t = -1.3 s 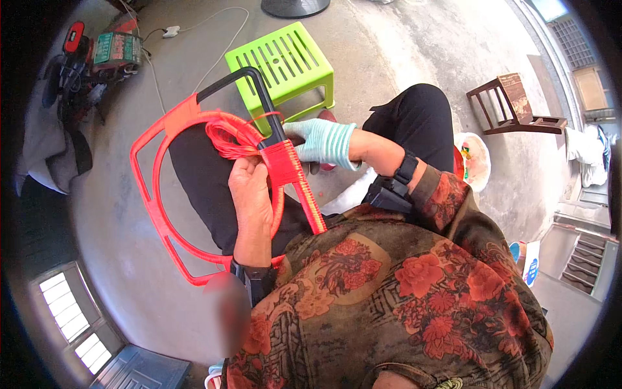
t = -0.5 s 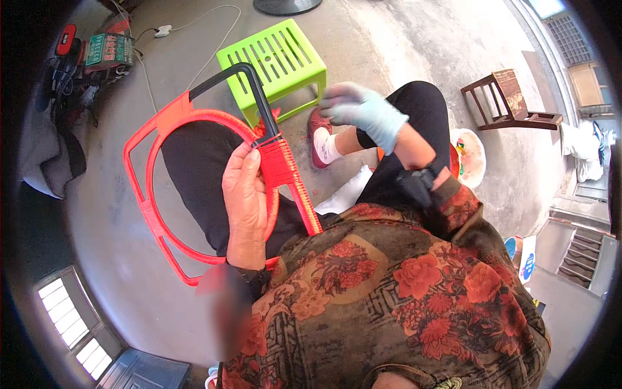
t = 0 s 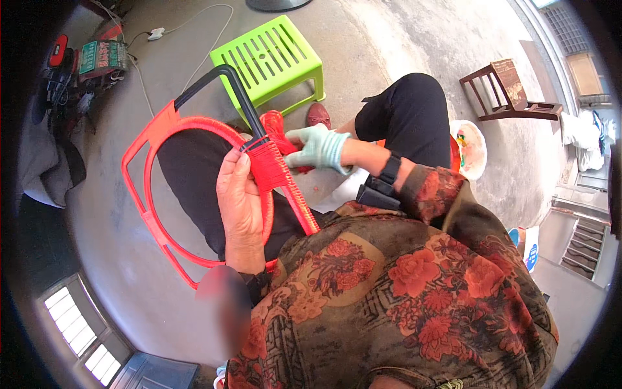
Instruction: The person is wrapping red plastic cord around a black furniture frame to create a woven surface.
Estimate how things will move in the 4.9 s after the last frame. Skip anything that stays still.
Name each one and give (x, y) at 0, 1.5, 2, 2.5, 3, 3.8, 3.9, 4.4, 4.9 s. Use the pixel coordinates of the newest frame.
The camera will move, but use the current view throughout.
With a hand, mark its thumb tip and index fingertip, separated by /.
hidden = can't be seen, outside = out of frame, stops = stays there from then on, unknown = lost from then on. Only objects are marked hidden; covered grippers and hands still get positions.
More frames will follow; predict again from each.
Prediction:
bundle of red plastic cord: (282, 139) (323, 123) (313, 143) (473, 96) (318, 179) (349, 104) (419, 82) (323, 161) (332, 134)
left hand: (245, 156)/(247, 143) (248, 149)/(255, 147) (253, 155)/(259, 157) (251, 152)/(261, 149) (262, 159)/(267, 149) (245, 157)/(246, 151) (245, 155)/(250, 150) (250, 151)/(257, 148) (273, 154)/(286, 147)
right hand: (284, 164)/(281, 154) (288, 127)/(301, 139) (280, 147)/(294, 151) (480, 70)/(475, 70) (303, 178)/(287, 148) (362, 90)/(362, 81) (416, 62)/(414, 61) (297, 141)/(288, 144) (322, 96)/(329, 116)

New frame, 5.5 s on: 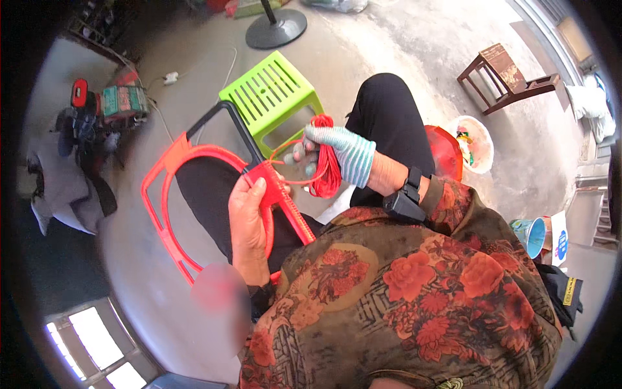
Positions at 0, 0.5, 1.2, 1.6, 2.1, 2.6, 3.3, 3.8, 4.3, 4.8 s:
black furniture frame wrapped in red cord: (220, 199) (227, 194) (232, 198) (234, 199) (183, 247) (213, 203) (232, 192) (229, 189) (235, 191) (226, 187)
bundle of red plastic cord: (326, 159) (333, 164) (334, 162) (347, 156) (367, 188) (381, 158) (373, 157) (435, 161) (332, 142) (296, 134)
left hand: (263, 179)/(268, 169) (270, 179)/(275, 167) (269, 179)/(272, 167) (269, 180)/(271, 167) (250, 222)/(250, 202) (316, 183)/(313, 160) (293, 182)/(302, 184) (295, 177)/(305, 171) (250, 190)/(271, 145) (288, 174)/(289, 160)
right hand: (309, 129)/(312, 147) (318, 130)/(321, 149) (320, 129)/(323, 148) (331, 120)/(333, 142) (356, 153)/(355, 179) (385, 106)/(387, 132) (356, 122)/(354, 140) (439, 122)/(421, 132) (325, 149)/(298, 125) (369, 178)/(362, 156)

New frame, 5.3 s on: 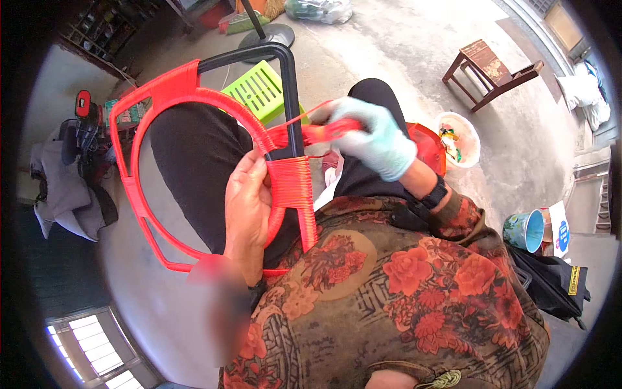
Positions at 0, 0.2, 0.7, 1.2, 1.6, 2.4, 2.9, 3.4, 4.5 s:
black furniture frame wrapped in red cord: (207, 165) (204, 168) (206, 167) (205, 171) (203, 174) (202, 173) (198, 179) (202, 177) (203, 175)
bundle of red plastic cord: (311, 133) (395, 107) (359, 162) (374, 154) (481, 118) (247, 165) (331, 136) (415, 121) (376, 142)
left hand: (266, 156)/(275, 142) (258, 156)/(263, 139) (261, 160)/(263, 151) (270, 161)/(274, 153) (255, 155)/(265, 147) (237, 162)/(230, 145) (239, 161)/(235, 147) (256, 156)/(263, 146) (272, 161)/(288, 148)
right hand: (332, 131)/(325, 123) (453, 97)/(427, 89) (338, 144)/(328, 147) (345, 164)/(348, 165) (489, 89)/(476, 82) (308, 126)/(319, 67) (328, 129)/(331, 114) (430, 108)/(425, 102) (386, 84)/(383, 104)

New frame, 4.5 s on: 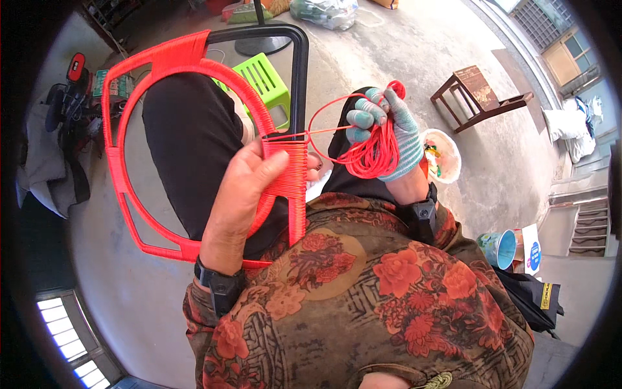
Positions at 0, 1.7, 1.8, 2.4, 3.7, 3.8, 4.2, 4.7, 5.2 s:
bundle of red plastic cord: (377, 144) (434, 93) (445, 88) (389, 86) (368, 183) (405, 145) (464, 132) (321, 176) (244, 145)
left hand: (278, 146)/(293, 137) (250, 142)/(258, 132) (249, 143)/(254, 133) (264, 149)/(252, 142) (271, 147)/(274, 139) (264, 147)/(270, 139) (253, 140)/(266, 133) (260, 148)/(270, 137) (226, 153)/(216, 135)
right hand: (395, 91)/(390, 109) (461, 113)/(438, 91) (482, 112)/(458, 86) (407, 43)/(389, 45) (352, 169)/(346, 173) (417, 99)/(392, 105) (481, 110)/(467, 109) (286, 159)/(282, 110) (269, 149)/(240, 109)

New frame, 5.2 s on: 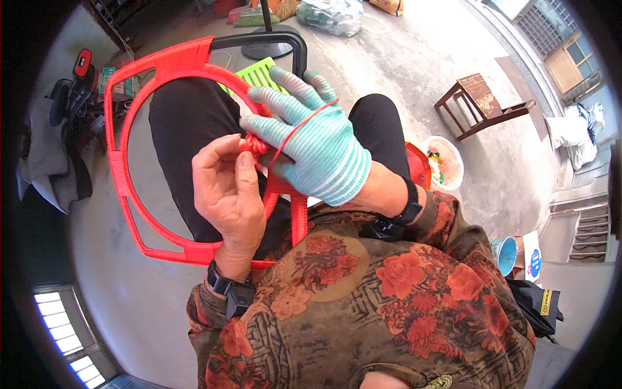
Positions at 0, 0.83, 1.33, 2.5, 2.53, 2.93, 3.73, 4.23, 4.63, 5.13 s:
bundle of red plastic cord: (256, 146) (475, 137) (343, 171) (378, 93) (367, 84) (307, 43) (322, 54) (312, 52) (307, 54) (256, 149)
left hand: (238, 153)/(229, 135) (261, 138)/(265, 123) (257, 135)/(260, 122) (264, 139)/(271, 132) (264, 140)/(270, 132) (261, 141)/(261, 129) (272, 137)/(272, 133) (274, 152)/(266, 142) (269, 147)/(261, 148) (239, 137)/(241, 118)
right hand: (279, 151)/(253, 110) (485, 120)/(477, 118) (327, 151)/(312, 157) (362, 59)/(355, 63) (352, 52)/(345, 57) (273, 25)/(276, 33) (290, 36)/(288, 33) (280, 33)/(288, 45) (277, 42)/(289, 38) (266, 124)/(248, 107)

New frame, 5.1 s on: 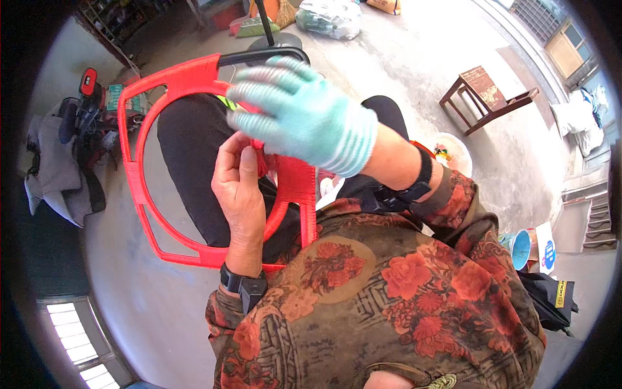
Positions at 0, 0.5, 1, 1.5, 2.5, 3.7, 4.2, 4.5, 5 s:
bundle of red plastic cord: (260, 158) (238, 142) (473, 133) (364, 156) (468, 139) (271, 146) (360, 155) (397, 115) (378, 145)
left hand: (244, 148)/(245, 129) (269, 153)/(272, 138) (263, 152)/(264, 132) (265, 157)/(266, 145) (260, 148)/(274, 141) (234, 163)/(218, 141) (278, 153)/(278, 131) (271, 153)/(276, 137) (270, 150)/(276, 146)
right hand: (267, 134)/(249, 120) (297, 156)/(289, 142) (483, 108)/(464, 93) (339, 143)/(338, 154) (478, 113)/(468, 110) (285, 154)/(261, 98) (380, 159)/(371, 140) (399, 118)/(397, 110) (366, 119)/(351, 115)

